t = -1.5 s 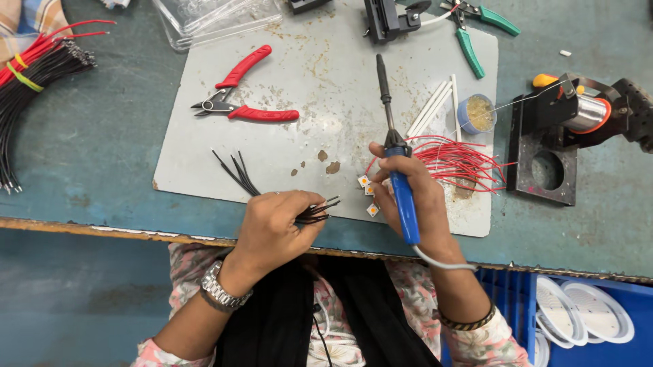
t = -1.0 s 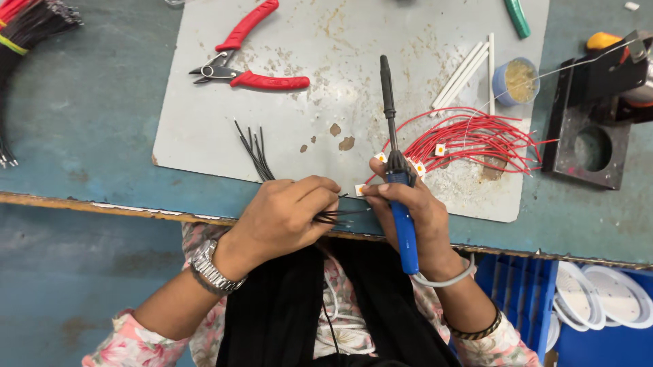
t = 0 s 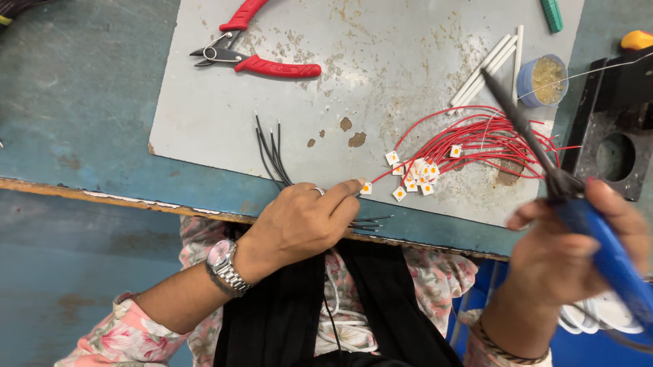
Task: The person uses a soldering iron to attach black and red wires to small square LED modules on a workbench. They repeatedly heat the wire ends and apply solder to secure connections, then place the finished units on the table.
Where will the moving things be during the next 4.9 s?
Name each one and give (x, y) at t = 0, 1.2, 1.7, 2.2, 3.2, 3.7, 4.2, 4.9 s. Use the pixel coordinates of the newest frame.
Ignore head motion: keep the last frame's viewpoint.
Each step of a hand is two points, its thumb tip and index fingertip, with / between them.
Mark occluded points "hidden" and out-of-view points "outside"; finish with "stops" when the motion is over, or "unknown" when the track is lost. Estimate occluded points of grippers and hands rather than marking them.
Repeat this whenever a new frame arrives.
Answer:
blue soldering iron: (567, 196) (497, 212) (520, 222) outside (586, 181) (610, 210) (515, 206) (518, 203)
small bunch of black wires: (293, 194) (303, 191) (302, 191) (285, 187) (267, 184) (271, 182) (294, 185) (301, 187)
square LED module with red wire: (366, 189) (373, 185) (371, 186) (361, 185) (337, 178) (347, 179) (365, 180) (370, 181)
left hand: (341, 211)/(336, 209) (352, 207)/(346, 205) (351, 207)/(346, 205) (343, 217)/(336, 205) (325, 207)/(319, 193) (337, 209)/(329, 197) (351, 205)/(343, 199) (354, 202)/(346, 202)
right hand: (584, 244)/(595, 198) (467, 207)/(469, 199) (500, 214)/(507, 203) outside (587, 162)/(575, 163) (623, 193)/(606, 196) (494, 190)/(493, 192) (502, 187)/(502, 189)

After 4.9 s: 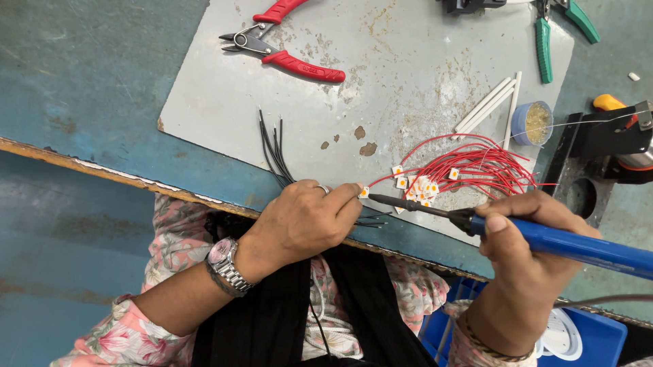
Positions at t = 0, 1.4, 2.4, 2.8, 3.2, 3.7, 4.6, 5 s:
blue soldering iron: (502, 227) (528, 223) (402, 169) (410, 164) (398, 168) (399, 171) (527, 248) (486, 248)
small bunch of black wires: (295, 189) (290, 189) (276, 172) (287, 176) (276, 180) (278, 188) (282, 187) (287, 188)
square LED module with red wire: (363, 192) (362, 191) (364, 146) stops
square LED module with red wire: (398, 170) (398, 170) (359, 195) stops
left hand: (346, 210)/(338, 209) (344, 210)/(334, 211) (339, 176)/(342, 161) (336, 194)/(341, 176) (331, 208)/(329, 202) (331, 222)/(326, 215) (338, 226)/(330, 214) (341, 228)/(334, 211)
right hand: (490, 211)/(488, 213) (540, 209)/(534, 209) (364, 204)/(390, 188) (361, 197)/(397, 176) (361, 196)/(388, 180) (354, 197)/(390, 177) (552, 274)/(556, 241) (479, 243)/(486, 232)

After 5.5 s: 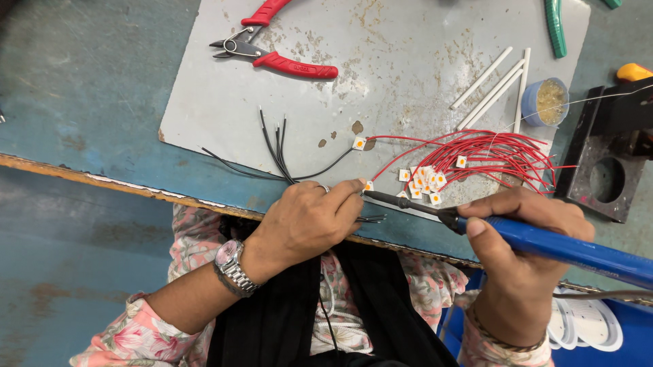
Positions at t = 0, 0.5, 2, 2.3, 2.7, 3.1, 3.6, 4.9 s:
blue soldering iron: (495, 228) (487, 235) (600, 190) (605, 190) (605, 229) (511, 227) (503, 221) (515, 221)
small bunch of black wires: (296, 186) (295, 186) (273, 185) (274, 186) (281, 183) (294, 184) stops
square LED module with red wire: (367, 187) (368, 187) (346, 187) (347, 187) (360, 187) (366, 186) stops
left hand: (353, 225)/(347, 203) (354, 217)/(345, 206) (333, 219)/(329, 202) (333, 219)/(329, 203) (346, 217)/(337, 206) (353, 212)/(344, 205) (355, 206)/(345, 204) (354, 212)/(344, 206)
right hand: (467, 222)/(473, 207) (457, 229)/(461, 217) (593, 173)/(582, 169) (596, 175)/(585, 169) (622, 224)/(609, 218) (484, 222)/(493, 210) (475, 217)/(477, 205) (489, 215)/(493, 206)

